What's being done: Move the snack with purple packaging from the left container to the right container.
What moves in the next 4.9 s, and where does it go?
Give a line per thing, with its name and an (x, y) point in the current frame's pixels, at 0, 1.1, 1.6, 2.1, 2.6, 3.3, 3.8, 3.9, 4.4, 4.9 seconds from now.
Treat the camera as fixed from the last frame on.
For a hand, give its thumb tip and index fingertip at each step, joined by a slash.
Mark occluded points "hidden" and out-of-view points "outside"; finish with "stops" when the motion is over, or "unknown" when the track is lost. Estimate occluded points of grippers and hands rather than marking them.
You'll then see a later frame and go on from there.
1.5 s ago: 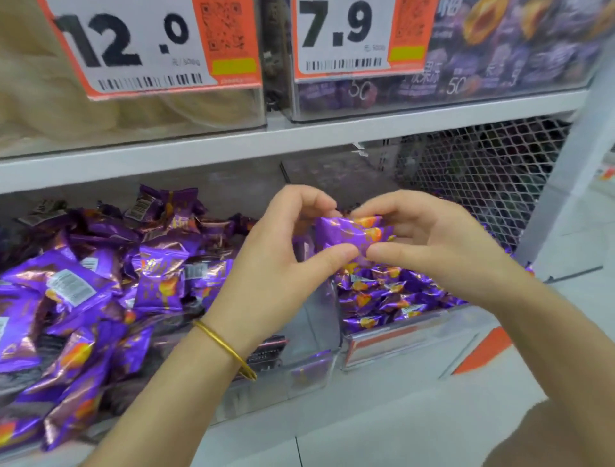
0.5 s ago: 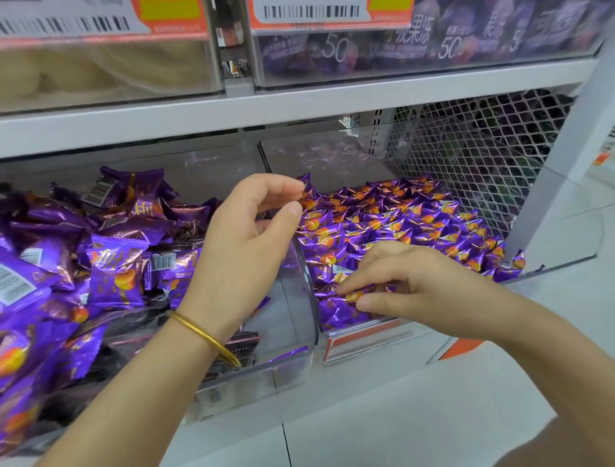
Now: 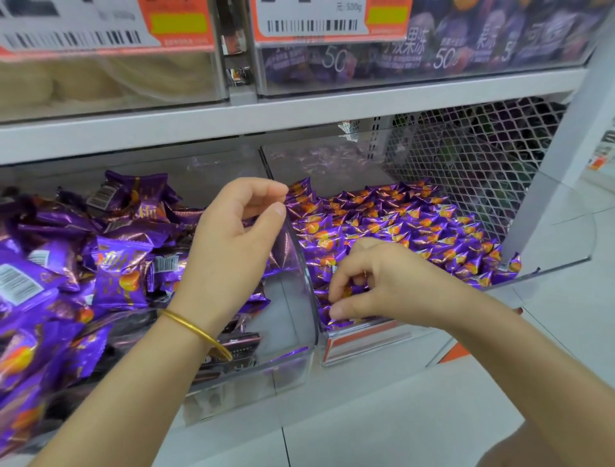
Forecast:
purple snack packets: hidden (265, 358) (146, 245) (138, 244) (146, 236) (138, 228) (226, 219) (227, 222) (238, 214) (254, 209)
left hand: (278, 204)/(293, 187) (283, 347)/(297, 341) (143, 233)/(140, 218) (119, 216)/(154, 219) (149, 223)/(156, 215) (142, 223)/(130, 211) (235, 223)/(239, 199) (243, 232)/(227, 191) (257, 243)/(244, 184) (261, 231)/(250, 187)
right hand: (325, 315)/(326, 301) (327, 234)/(308, 219) (216, 276)/(224, 265) (207, 220)/(177, 210) (175, 240)/(157, 206) (218, 232)/(202, 236) (269, 237)/(223, 233) (283, 223)/(241, 201) (244, 233)/(248, 181) (259, 225)/(258, 184)

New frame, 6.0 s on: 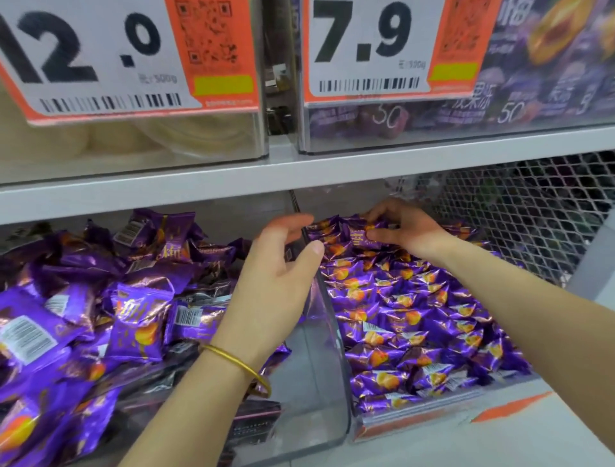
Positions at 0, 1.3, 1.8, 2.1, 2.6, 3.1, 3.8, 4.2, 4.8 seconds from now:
purple snack packets: hidden (286, 298) (291, 300) (287, 312) (266, 283) (257, 267) (275, 259) (297, 253) (301, 252)
left hand: (319, 242)/(321, 212) (290, 303)/(273, 237) (295, 325)/(285, 274) (290, 340)/(291, 278) (277, 310)/(276, 273) (267, 271)/(284, 254) (257, 280)/(242, 209) (247, 227)/(265, 247) (272, 277)/(279, 245)
right hand: (365, 234)/(368, 221) (341, 266)/(327, 246) (339, 268)/(325, 246) (342, 266)/(328, 246) (330, 257)/(317, 240) (281, 273)/(270, 235) (318, 259)/(299, 252) (323, 249)/(324, 243) (333, 241)/(321, 242)

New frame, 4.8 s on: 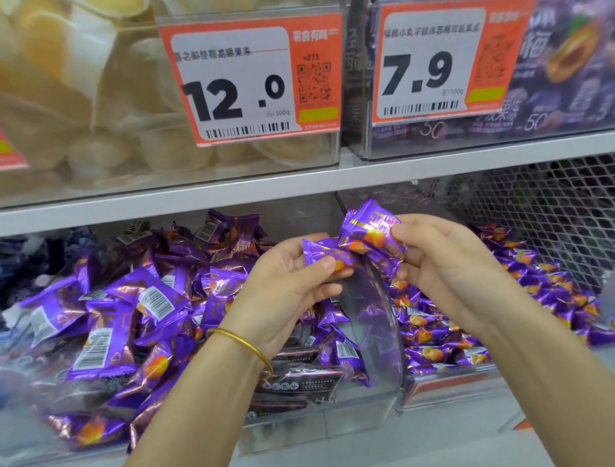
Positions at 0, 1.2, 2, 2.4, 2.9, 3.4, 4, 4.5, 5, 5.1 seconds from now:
purple snack packets: (357, 241) (391, 238) (420, 252) (422, 261) hidden hidden hidden hidden hidden hidden
purple snack packets: hidden hidden hidden hidden (339, 345) (351, 356) (351, 356) (334, 281) (328, 267) (356, 231)
left hand: (334, 261)/(336, 237) (399, 264)/(380, 214) (353, 232)/(355, 218) (352, 235)/(356, 223) (324, 276)/(331, 251) (359, 367)/(346, 298) (356, 382)/(352, 324) (354, 320)/(345, 252) (348, 286)/(352, 239) (338, 258)/(342, 244)
right hand: (385, 231)/(376, 232) (390, 269)/(395, 235) (421, 261)/(416, 240) (420, 264)/(406, 244) (408, 241)/(394, 221) (388, 255)/(375, 234) (397, 255)/(385, 238) (386, 247)/(378, 228) (356, 239)/(356, 225) (376, 227)/(378, 219)

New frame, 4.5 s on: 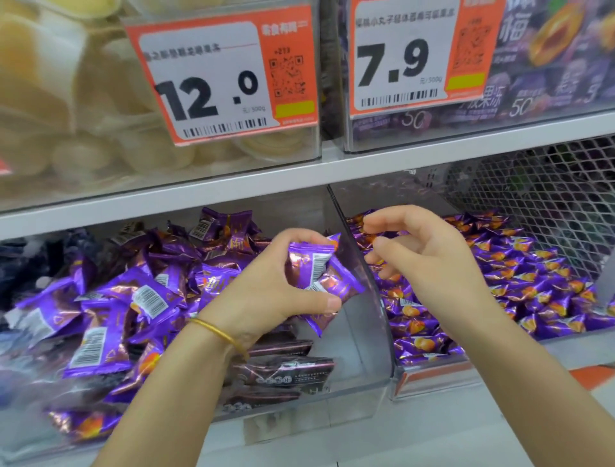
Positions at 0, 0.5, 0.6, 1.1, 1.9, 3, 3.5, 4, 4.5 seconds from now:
purple snack packets: (322, 274) (313, 261) (342, 225) (330, 262) (457, 217) (432, 273) (432, 275) hidden hidden
purple snack packets: hidden hidden (282, 247) (300, 244) (310, 244) (321, 253) (323, 252) (341, 243) (359, 241)
left hand: (343, 313)/(334, 245) (331, 279)/(339, 233) (324, 252)/(328, 238) (298, 222)/(325, 231) (314, 220)/(323, 230) (325, 225)/(336, 234) (331, 233)/(344, 232) (335, 238)/(353, 231) (356, 266)/(352, 195)
right hand: (374, 240)/(364, 220) (344, 232)/(343, 219) (364, 220)/(365, 212) (353, 235)/(340, 227) (474, 205)/(483, 204) (439, 264)/(442, 260) (460, 243)/(453, 232) (367, 248)/(358, 226) (382, 230)/(381, 245)

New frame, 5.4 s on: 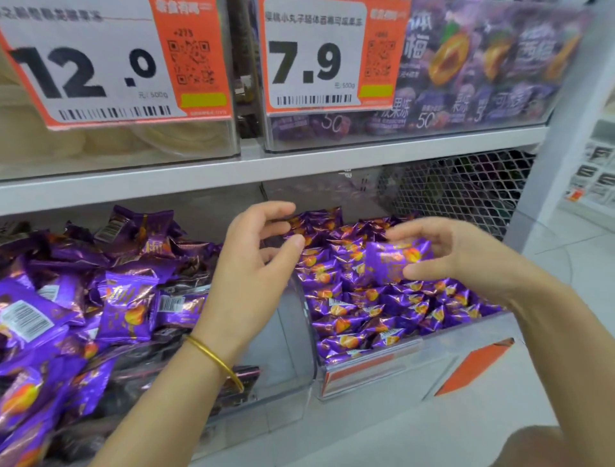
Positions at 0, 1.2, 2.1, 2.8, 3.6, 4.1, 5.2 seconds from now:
purple snack packets: (397, 260) (366, 295) hidden hidden hidden hidden hidden
purple snack packets: hidden hidden hidden (251, 302) (265, 319) (265, 322) (276, 244)
purple snack packets: hidden hidden hidden (262, 333) (268, 343) (267, 347) (224, 275)
left hand: (298, 237)/(298, 207) (245, 235)/(248, 213) (254, 301)/(254, 246) (255, 282)/(261, 250) (257, 365)/(274, 296) (271, 350)/(281, 309) (247, 234)/(245, 236)
right hand: (400, 283)/(385, 245) (373, 305)/(358, 275) (344, 248)/(332, 225) (330, 249)/(320, 227) (337, 249)/(326, 225) (327, 251)/(316, 229) (260, 261)/(263, 236)

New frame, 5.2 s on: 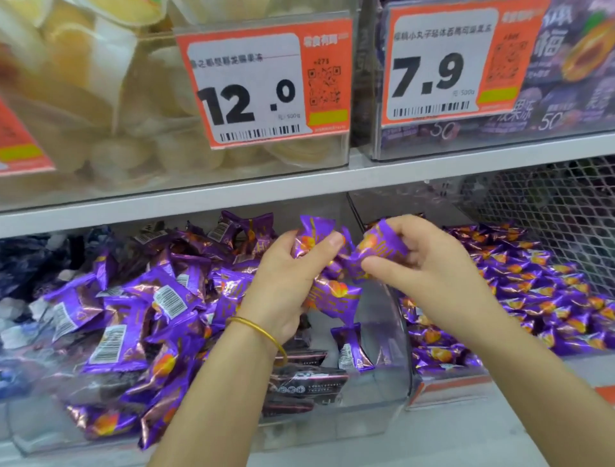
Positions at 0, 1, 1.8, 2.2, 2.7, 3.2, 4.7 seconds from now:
purple snack packets: (377, 248) (531, 267) (480, 337) (486, 343) (486, 343) (486, 343) hidden
purple snack packets: (325, 274) (333, 277) (345, 271) (355, 273) (373, 261) (582, 261) (544, 335)
left hand: (343, 238)/(340, 240) (305, 232)/(317, 249) (315, 240)/(322, 244) (314, 233)/(324, 238) (354, 238)/(363, 238) (482, 256)/(492, 242) (474, 337)/(462, 315)
right hand: (357, 263)/(360, 240) (564, 274)/(533, 247) (483, 350)/(489, 316) (440, 266)/(439, 251) (394, 285)/(399, 249) (568, 289)/(591, 245) (527, 329)/(524, 323)

